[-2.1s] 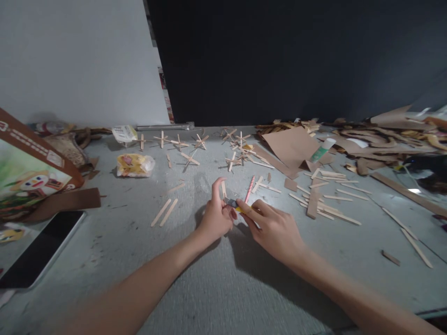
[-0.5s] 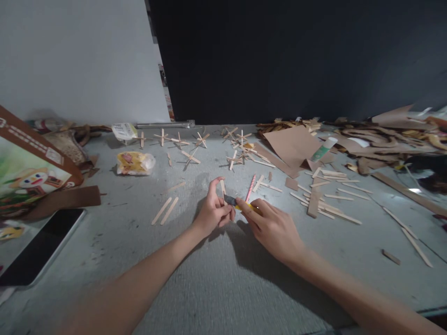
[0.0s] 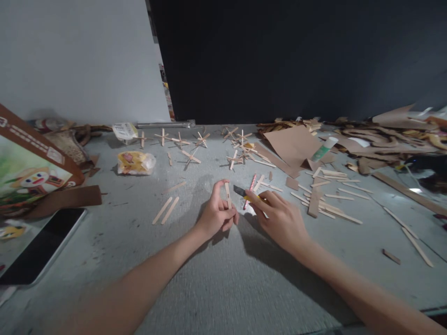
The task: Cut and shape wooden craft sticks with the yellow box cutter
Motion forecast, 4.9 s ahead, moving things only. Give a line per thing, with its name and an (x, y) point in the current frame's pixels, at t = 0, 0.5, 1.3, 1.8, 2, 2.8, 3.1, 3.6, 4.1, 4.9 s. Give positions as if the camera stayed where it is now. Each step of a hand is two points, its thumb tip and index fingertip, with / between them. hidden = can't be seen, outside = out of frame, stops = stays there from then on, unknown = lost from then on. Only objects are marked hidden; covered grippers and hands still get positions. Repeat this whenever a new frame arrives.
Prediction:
yellow box cutter: (256, 202) (258, 207) (254, 208) (252, 206) (251, 206) (253, 205) (254, 206) (265, 196) (258, 202) (255, 210)
wooden craft stick: (228, 196) (238, 202) (241, 208) (241, 210) (241, 210) (242, 208) (237, 201) (242, 204) (236, 195) (228, 192)
left hand: (240, 210)/(230, 182) (246, 223)/(240, 186) (248, 226)/(247, 192) (248, 225)/(246, 191) (247, 225)/(245, 190) (247, 225)/(244, 189) (246, 216)/(234, 183) (247, 208)/(252, 205) (248, 198)/(243, 202) (238, 197)/(229, 188)
right hand: (255, 204)/(244, 194) (245, 206)/(248, 209) (245, 208)/(245, 208) (247, 207)/(244, 207) (248, 208)/(243, 206) (245, 206)/(246, 209) (244, 204)/(247, 210) (252, 195)/(252, 193) (244, 200)/(250, 211) (250, 209)/(237, 193)

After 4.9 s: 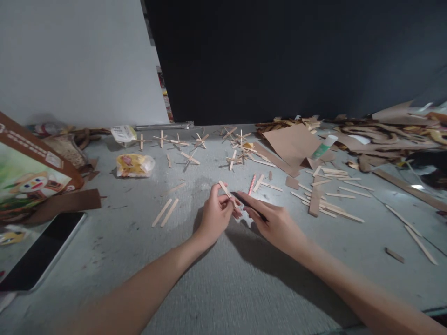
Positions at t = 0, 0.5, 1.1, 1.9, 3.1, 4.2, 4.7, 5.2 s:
left hand: (237, 198)/(228, 189) (235, 200)/(230, 189) (236, 200)/(234, 187) (240, 200)/(238, 187) (237, 202)/(234, 191) (236, 203)/(234, 189) (231, 210)/(237, 195) (236, 207)/(235, 193)

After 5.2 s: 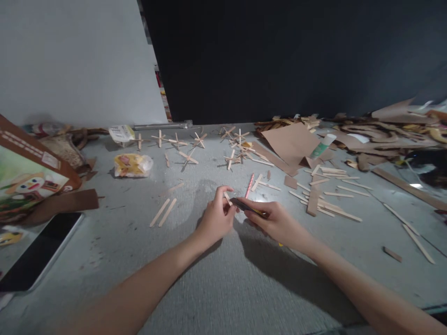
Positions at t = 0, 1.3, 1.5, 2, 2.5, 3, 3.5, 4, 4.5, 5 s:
right hand: (245, 213)/(233, 200) (243, 215)/(231, 203) (241, 215)/(233, 201) (239, 213)/(232, 202) (239, 213)/(230, 203) (240, 214)/(232, 200) (246, 216)/(231, 202) (242, 215)/(229, 205) (240, 213)/(232, 202) (239, 208)/(239, 209)

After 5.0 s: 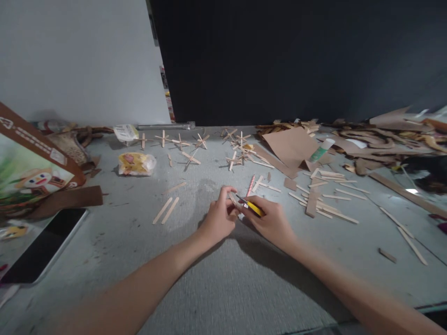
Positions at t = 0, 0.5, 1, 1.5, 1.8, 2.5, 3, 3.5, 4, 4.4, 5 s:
wooden craft stick: (233, 200) (233, 200) (235, 204) (238, 205) (233, 200) (225, 194) (226, 194) (226, 194) (228, 197) (229, 198) (230, 200)
left hand: (236, 212)/(237, 194) (237, 213)/(240, 197) (235, 214)/(240, 198) (241, 213)/(244, 198) (238, 208)/(237, 189) (236, 204)/(225, 182) (234, 205)/(227, 182) (234, 205)/(227, 183) (230, 208)/(230, 186) (230, 207)/(231, 182) (234, 208)/(236, 190)
right hand: (241, 207)/(240, 208) (240, 206)/(240, 209) (239, 207)/(242, 212) (238, 206)/(246, 213) (241, 202)/(248, 210) (246, 210)/(242, 212) (245, 210)/(241, 212) (245, 211)/(241, 213) (245, 212)/(240, 213) (244, 212)/(240, 216) (240, 208)/(243, 217)

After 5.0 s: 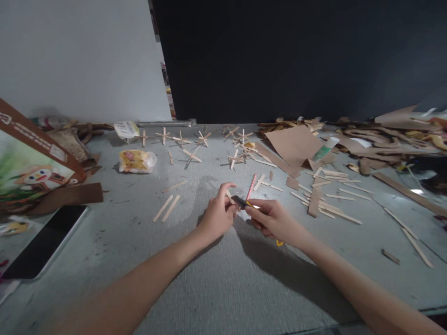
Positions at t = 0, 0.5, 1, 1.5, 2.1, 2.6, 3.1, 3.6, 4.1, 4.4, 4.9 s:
yellow box cutter: (254, 212) (255, 215) (255, 216) (254, 211) (253, 214) (255, 216) (256, 214) (254, 201) (248, 199) (236, 199) (234, 200)
wooden craft stick: (231, 199) (231, 199) (231, 199) (230, 200) (229, 197) (230, 197) (230, 194) (226, 204) (217, 204) (220, 201) (220, 202)
left hand: (234, 207)/(237, 189) (234, 207)/(237, 189) (234, 206)/(236, 187) (233, 205)/(235, 186) (235, 205)/(235, 187) (234, 205)/(235, 187) (232, 203)/(231, 177) (220, 207)/(223, 201) (214, 202)/(217, 192) (216, 210)/(222, 201) (217, 210)/(223, 201)
right hand: (241, 207)/(244, 216) (242, 206)/(240, 214) (241, 206)/(243, 215) (245, 210)/(241, 217) (241, 205)/(241, 214) (243, 207)/(244, 212) (244, 206)/(247, 213) (244, 201)/(250, 207) (242, 202)/(239, 206) (236, 200)/(230, 202) (236, 201)/(231, 204)

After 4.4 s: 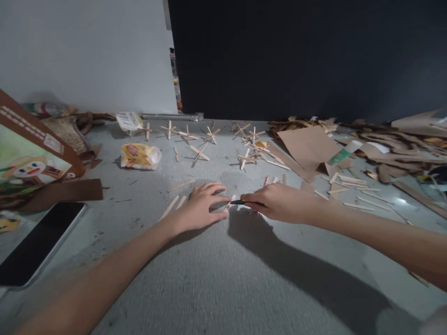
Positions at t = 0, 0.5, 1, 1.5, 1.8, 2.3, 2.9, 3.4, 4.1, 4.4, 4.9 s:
yellow box cutter: (248, 203) (246, 204) (239, 204) (238, 203) (234, 204) (234, 204) (235, 205) (252, 202) (252, 209) (252, 210) (233, 207)
left hand: (226, 214)/(232, 203) (226, 214)/(233, 203) (227, 213)/(232, 201) (229, 214)/(231, 199) (229, 215)/(231, 203) (234, 218)/(228, 205) stops
right hand: (249, 204)/(241, 206) (249, 205)/(241, 207) (260, 207)/(244, 205) (243, 206)/(250, 212) (250, 207)/(245, 210) unknown

